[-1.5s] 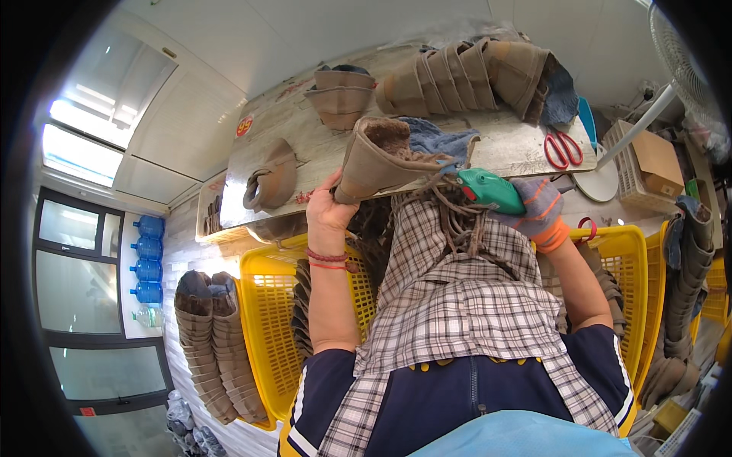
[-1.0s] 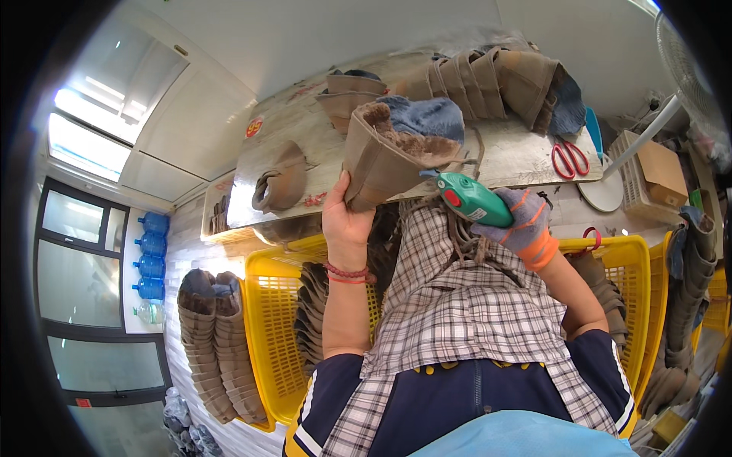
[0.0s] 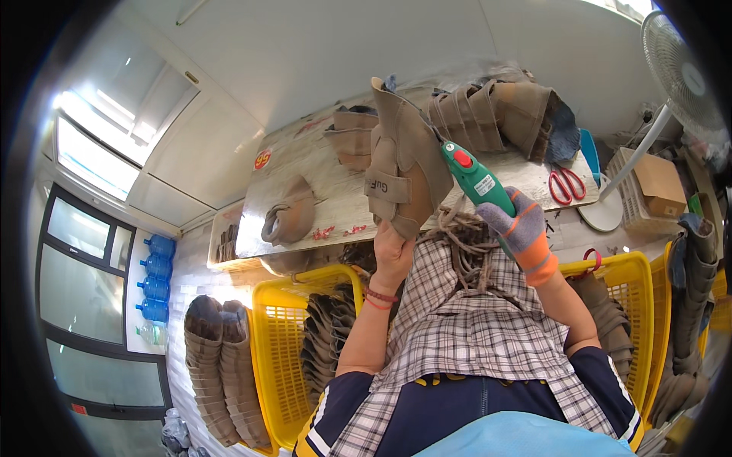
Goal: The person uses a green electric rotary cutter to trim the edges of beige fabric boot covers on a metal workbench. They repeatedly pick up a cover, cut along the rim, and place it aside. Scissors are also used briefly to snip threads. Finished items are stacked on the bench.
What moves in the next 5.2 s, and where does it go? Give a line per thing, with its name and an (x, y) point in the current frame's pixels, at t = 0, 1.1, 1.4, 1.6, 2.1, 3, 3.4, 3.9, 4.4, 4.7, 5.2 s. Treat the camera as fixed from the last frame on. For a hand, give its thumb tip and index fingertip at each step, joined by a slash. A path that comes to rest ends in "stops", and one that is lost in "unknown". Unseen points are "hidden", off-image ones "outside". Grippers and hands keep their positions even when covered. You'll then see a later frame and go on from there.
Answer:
green electric cutter: (478, 183) (524, 206) (533, 204) (528, 205) (522, 212) (479, 224) (477, 227) (460, 221) (454, 199) (457, 191) (466, 164)
beige boot cover: (403, 163) (298, 191) (296, 183) (292, 188) stops
beige boot cover: (351, 149) (351, 149) (351, 149) (351, 149) (356, 138) (371, 211) (386, 210) (382, 180) (371, 164) (379, 160) (395, 159)
left hand: (415, 228)/(417, 217) (303, 217)/(291, 212) (290, 193)/(279, 189) (349, 176)/(347, 184) (364, 165)/(353, 169) (324, 217)/(331, 214) (338, 215)/(348, 209) (352, 215)/(352, 201) (384, 220)/(373, 203) (396, 222)/(388, 207) (401, 229)/(405, 220)
right hand: (478, 210)/(487, 203) (532, 220)/(533, 228) (544, 223)/(544, 230) (538, 223)/(540, 231) (530, 234)/(532, 234) (487, 249)/(505, 226) (482, 253)/(500, 230) (463, 248)/(483, 218) (455, 229)/(473, 205) (457, 219)/(473, 201) (468, 190)/(478, 193)

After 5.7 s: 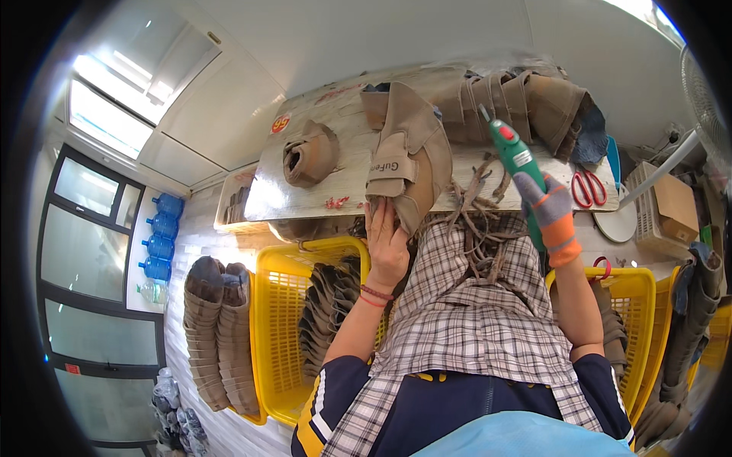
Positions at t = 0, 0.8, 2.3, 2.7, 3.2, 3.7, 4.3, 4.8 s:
green electric cutter: (517, 155) (510, 151) (483, 189) (462, 170) (450, 158) stops
red-handled scissors: (587, 185) (587, 185) (587, 185) (587, 185) (587, 184) (594, 209) (424, 187) (425, 181)
beige boot cover: (408, 158) (438, 164) (386, 173) (397, 172) (397, 172) (399, 173) (405, 170) (408, 167)
left hand: (398, 228)/(405, 222) (422, 237)/(422, 234) (356, 185)/(354, 173) (369, 183)/(365, 177) (370, 173)/(368, 172) (371, 183)/(368, 180) (378, 181)/(375, 172) (378, 179)/(375, 172)
right hand: (515, 176)/(519, 184) (512, 167)/(514, 185) (482, 203)/(506, 201) (471, 187)/(485, 167) (588, 191)/(598, 185) (591, 222)/(599, 218) (435, 198)/(445, 185) (431, 189)/(442, 176)

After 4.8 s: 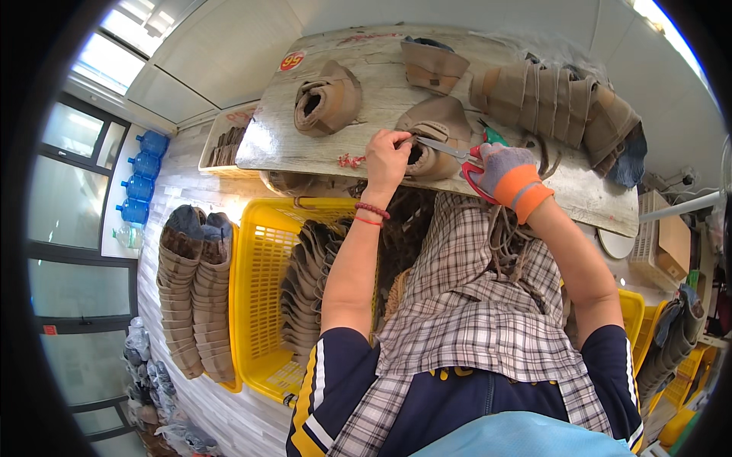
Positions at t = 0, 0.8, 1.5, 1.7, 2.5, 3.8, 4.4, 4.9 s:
red-handled scissors: (467, 159) (482, 164) (477, 162) (481, 162) (507, 173) (582, 195) (590, 199) (590, 199)
beige boot cover: (328, 101) (328, 101) (328, 101) (328, 101) (328, 101) (363, 130) (392, 136) (345, 187)
beige boot cover: (435, 136) (435, 137) (432, 138) (432, 138) (430, 142) (430, 142) (454, 132) (443, 158)
stack of beige boot covers: (335, 106) (335, 106) (335, 106) (335, 106) (335, 106) (385, 128) (418, 134) (390, 175)
left hand: (407, 144)/(405, 135) (420, 140)/(415, 136) (409, 132)/(405, 130) (418, 128)/(417, 125) (297, 114)/(291, 114) (354, 167)/(342, 149) (395, 169)/(380, 165) (329, 182)/(340, 165)
right hand: (469, 169)/(479, 156) (479, 176)/(494, 162) (470, 175)/(485, 158) (475, 175)/(491, 160) (501, 187)/(517, 171) (582, 203)/(586, 192) (454, 150)/(446, 153) (409, 170)/(392, 169)

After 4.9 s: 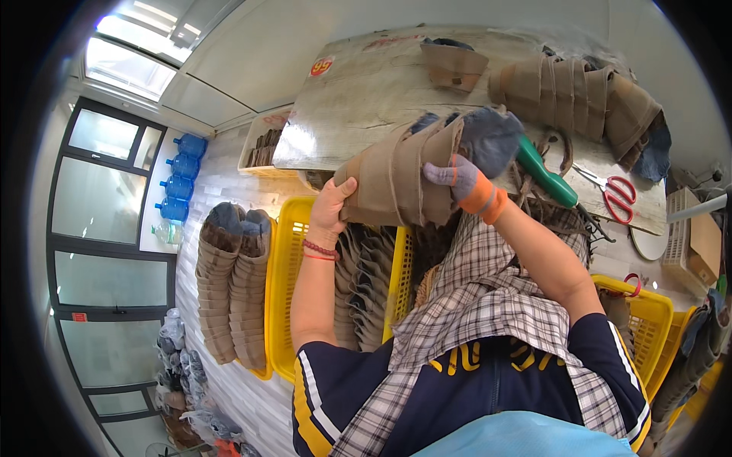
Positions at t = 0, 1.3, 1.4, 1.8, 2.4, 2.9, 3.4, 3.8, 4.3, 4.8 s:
green electric cutter: (542, 173) (528, 163) (526, 159) (524, 154) (562, 216) (569, 225) (562, 233) (556, 232) (541, 225) (538, 220)
beige boot cover: (373, 183) (350, 88) stops
beige boot cover: (454, 65) (454, 65) (450, 63) (433, 80) (455, 177) (467, 182) (470, 183) (480, 178) (477, 166) (470, 157)
stack of beige boot covers: (414, 171) (360, 86) stops
left hand: (354, 177)/(365, 162) (431, 95)/(435, 96) (433, 79)/(439, 78) (398, 88)/(406, 80) (395, 182)/(402, 173) (406, 185)/(412, 178) (410, 186)/(419, 178) (410, 179)/(425, 164) (428, 194)/(429, 162) (450, 202)/(445, 168)
right hand: (425, 165)/(412, 164) (554, 180)/(568, 166) (540, 190)/(554, 169) (528, 182)/(541, 164) (560, 241)/(582, 221) (569, 249)/(591, 224) (562, 258)/(585, 230) (553, 257)/(576, 228) (534, 255)/(555, 226) (528, 249)/(549, 220)

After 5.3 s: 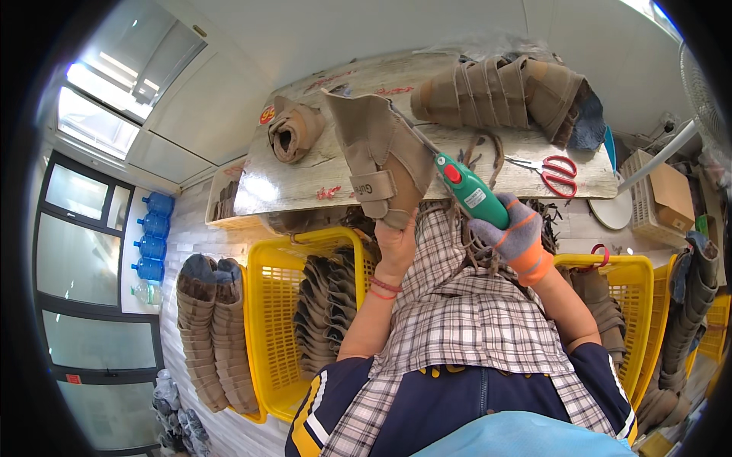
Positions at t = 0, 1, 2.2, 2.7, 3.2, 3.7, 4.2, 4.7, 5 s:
green electric cutter: (471, 192) (514, 186) (517, 202) (531, 188) (495, 190) (501, 204) (487, 205) (465, 196) (463, 187)
beige boot cover: (382, 158) (351, 180) (352, 89) (350, 95) stops
beige boot cover: (435, 99) (435, 99) (435, 99) (413, 109) (370, 155) (393, 167) (405, 164) (387, 146) (381, 146)
left hand: (414, 213)/(413, 200) (373, 197)/(368, 189) (353, 103)/(350, 92) (413, 116)/(405, 103) (314, 166)/(326, 154) (341, 175)/(349, 167) (349, 173)/(361, 162) (355, 183)/(356, 159) (378, 187)/(369, 163)
right hand: (470, 225)/(490, 201) (513, 208)/(520, 204) (514, 224)/(525, 220) (527, 210)/(537, 206) (500, 214)/(519, 195) (504, 226)/(521, 204) (489, 230)/(506, 203) (466, 226)/(482, 198) (463, 219)/(481, 195)

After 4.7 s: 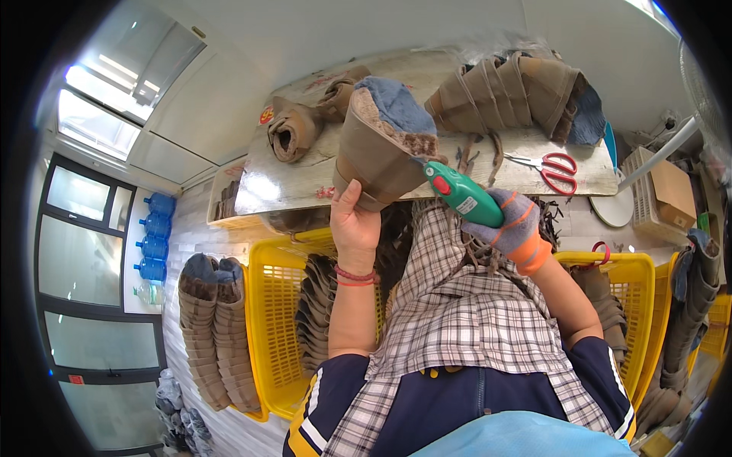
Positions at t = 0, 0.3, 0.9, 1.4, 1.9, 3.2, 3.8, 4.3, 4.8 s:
green electric cutter: (464, 195) (462, 187) (473, 164) (489, 139) (533, 176) (539, 178) (521, 198) (511, 202) (496, 199)
beige boot cover: (381, 146) (374, 146) (382, 132) (409, 158) (314, 69) (344, 75) stops
beige boot cover: (448, 106) (448, 106) (448, 106) (448, 106) (448, 106) (369, 104) (392, 152) (404, 158) (408, 162)
left hand: (351, 183)/(352, 159) (375, 188)/(366, 163) (416, 201)/(413, 191) (418, 227)/(417, 214) (329, 98)/(320, 92) (325, 121)/(334, 109) (335, 151)/(354, 142) (349, 152)/(368, 147) (355, 156)/(375, 148)
right hand: (466, 227)/(483, 198) (462, 220)/(481, 194) (470, 196)/(488, 185) (489, 167)/(495, 170) (531, 198)/(535, 191) (534, 203)/(545, 193) (522, 224)/(545, 202) (517, 229)/(537, 208) (501, 227)/(523, 201)

